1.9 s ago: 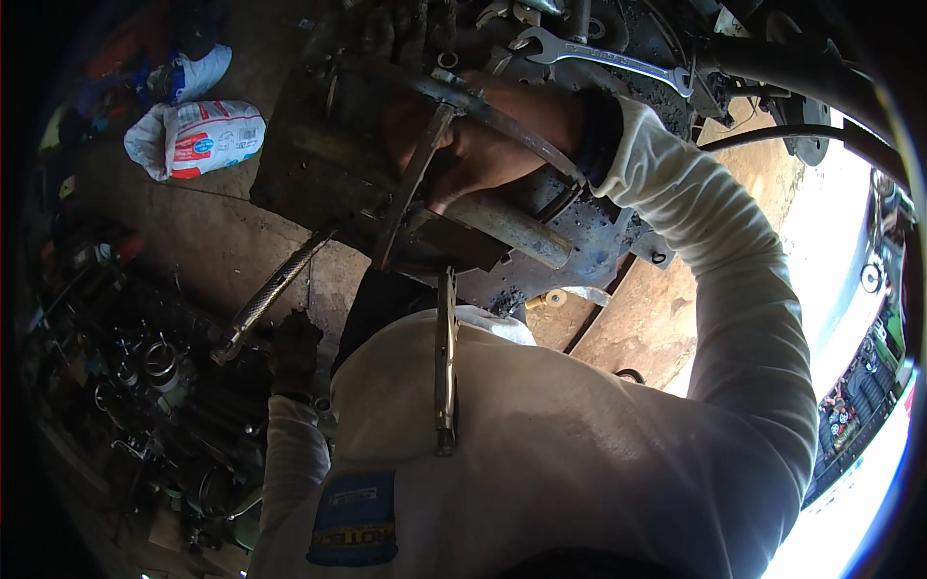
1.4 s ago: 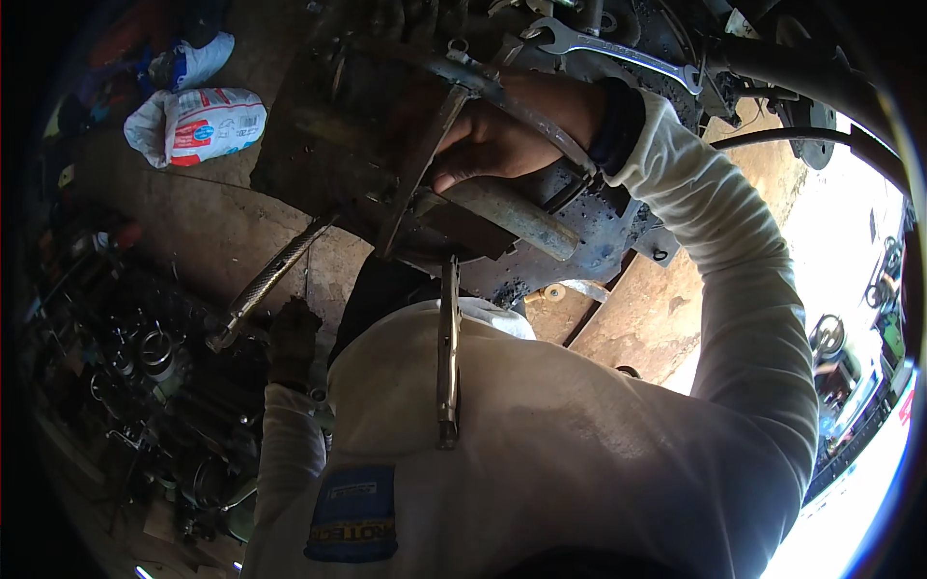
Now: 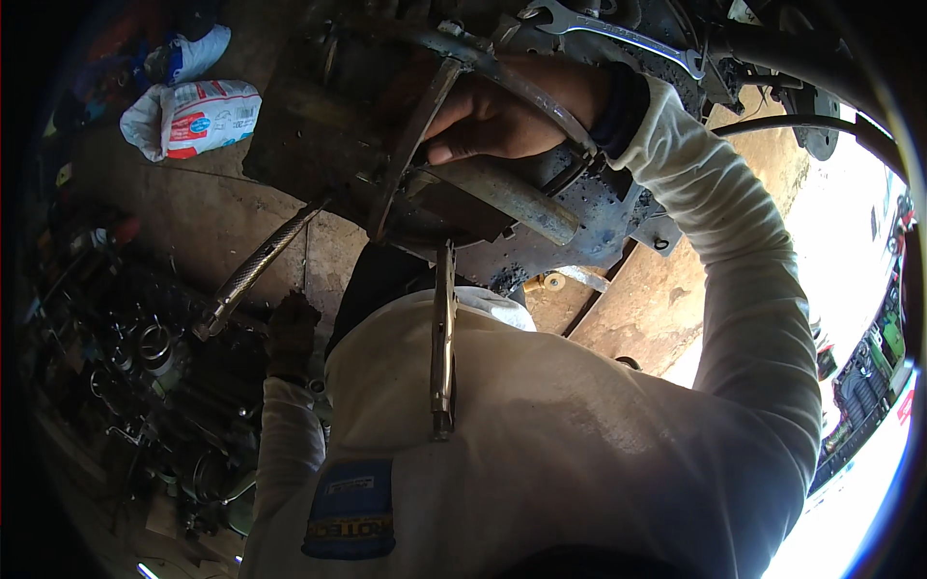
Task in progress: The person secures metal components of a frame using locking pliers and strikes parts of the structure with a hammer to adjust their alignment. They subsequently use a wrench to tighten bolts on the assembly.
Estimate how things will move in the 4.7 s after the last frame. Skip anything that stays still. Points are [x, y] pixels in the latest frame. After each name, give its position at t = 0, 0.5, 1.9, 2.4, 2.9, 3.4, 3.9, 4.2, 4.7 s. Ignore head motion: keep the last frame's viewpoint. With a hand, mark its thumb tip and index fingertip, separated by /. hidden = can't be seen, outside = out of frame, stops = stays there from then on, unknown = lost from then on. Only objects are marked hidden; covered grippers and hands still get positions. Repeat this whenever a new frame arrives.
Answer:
left hand: [312, 311]/[308, 307] [310, 308]/[307, 306] [311, 308]/[307, 305] [313, 312]/[310, 306] [312, 306]/[307, 303] [309, 317]/[305, 302] [295, 312]/[288, 294] [306, 315]/[301, 298] [314, 262]/[314, 259]
right hand: [431, 170]/[396, 153] [434, 162]/[402, 149] [431, 164]/[402, 150] [434, 168]/[403, 158] [439, 152]/[408, 124] [619, 40]/[604, 6] [631, 46]/[628, 22] [624, 162]/[615, 123] [498, 204]/[496, 144]

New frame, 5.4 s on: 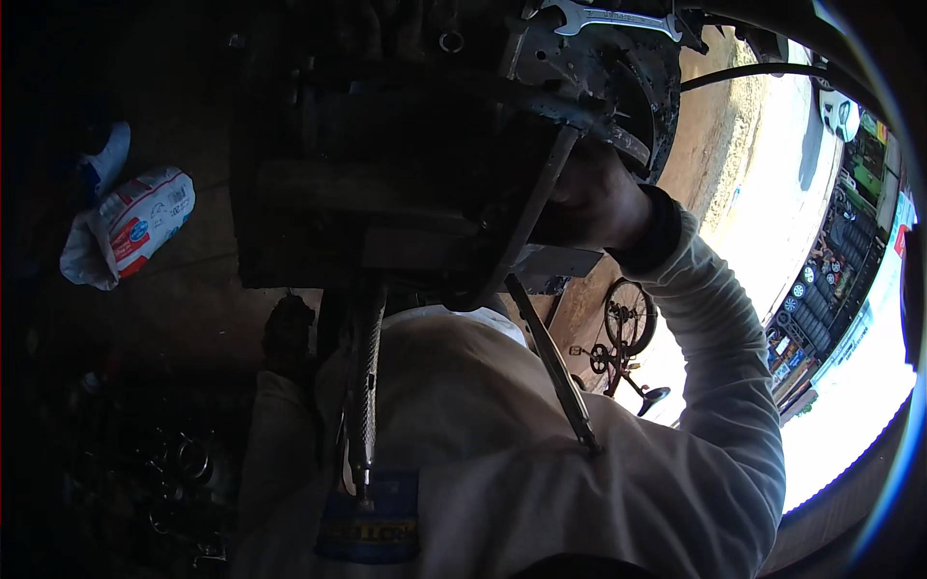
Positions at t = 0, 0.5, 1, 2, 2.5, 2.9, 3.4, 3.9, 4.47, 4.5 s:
silver open-end wrench: [616, 19] [616, 19] [616, 19] [616, 19] [616, 19] outside [626, 18] [708, 20] [586, 19] [572, 16]
left hand: [312, 309]/[306, 304] [307, 310]/[302, 301] [308, 309]/[304, 296] [268, 302]/[266, 293] [219, 240]/[196, 208] [260, 176]/[241, 149] [271, 182]/[239, 155] [273, 178]/[242, 152] [284, 186]/[254, 146] [285, 188]/[255, 146]
right hand: [505, 220]/[484, 179] [508, 231]/[487, 192] [509, 235]/[488, 206] [508, 205]/[482, 169] [713, 175]/[670, 124] [636, 25]/outside [685, 48]/[677, 18] [789, 78]/[731, 19] outside outside

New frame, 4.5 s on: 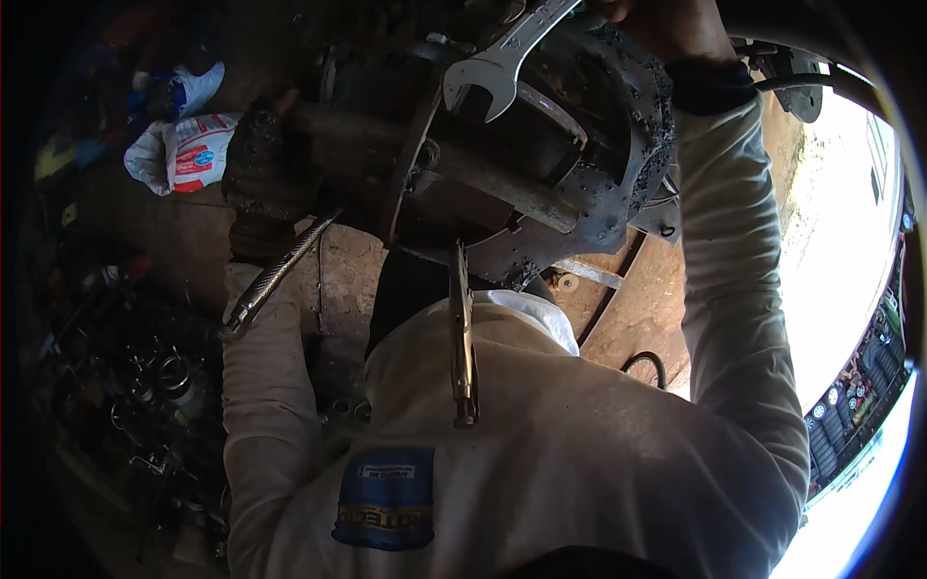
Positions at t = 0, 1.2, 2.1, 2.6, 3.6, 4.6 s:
silver open-end wrench: [542, 20] [404, 53] [549, 41] [510, 30] [544, 22] [544, 22]
right hand: outside outside/[376, 0] outside [565, 60]/[550, 40] [429, 171]/[397, 165] [448, 162]/[420, 153]

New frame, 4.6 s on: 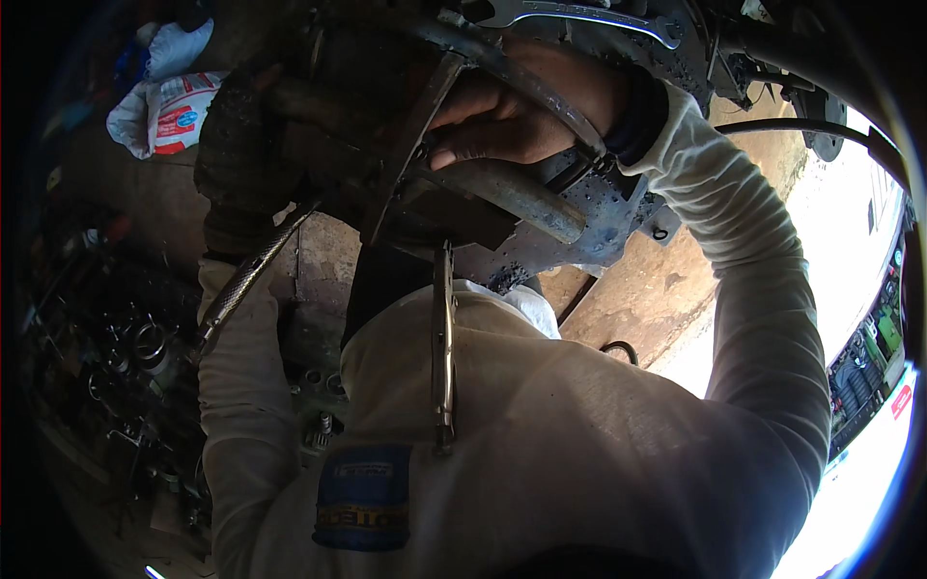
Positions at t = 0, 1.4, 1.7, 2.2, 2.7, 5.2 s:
right hand: [447, 156]/[415, 143] [431, 170]/[402, 154] [433, 169]/[405, 153] [440, 166]/[408, 151] [434, 178]/[399, 161] [440, 181]/[403, 161]

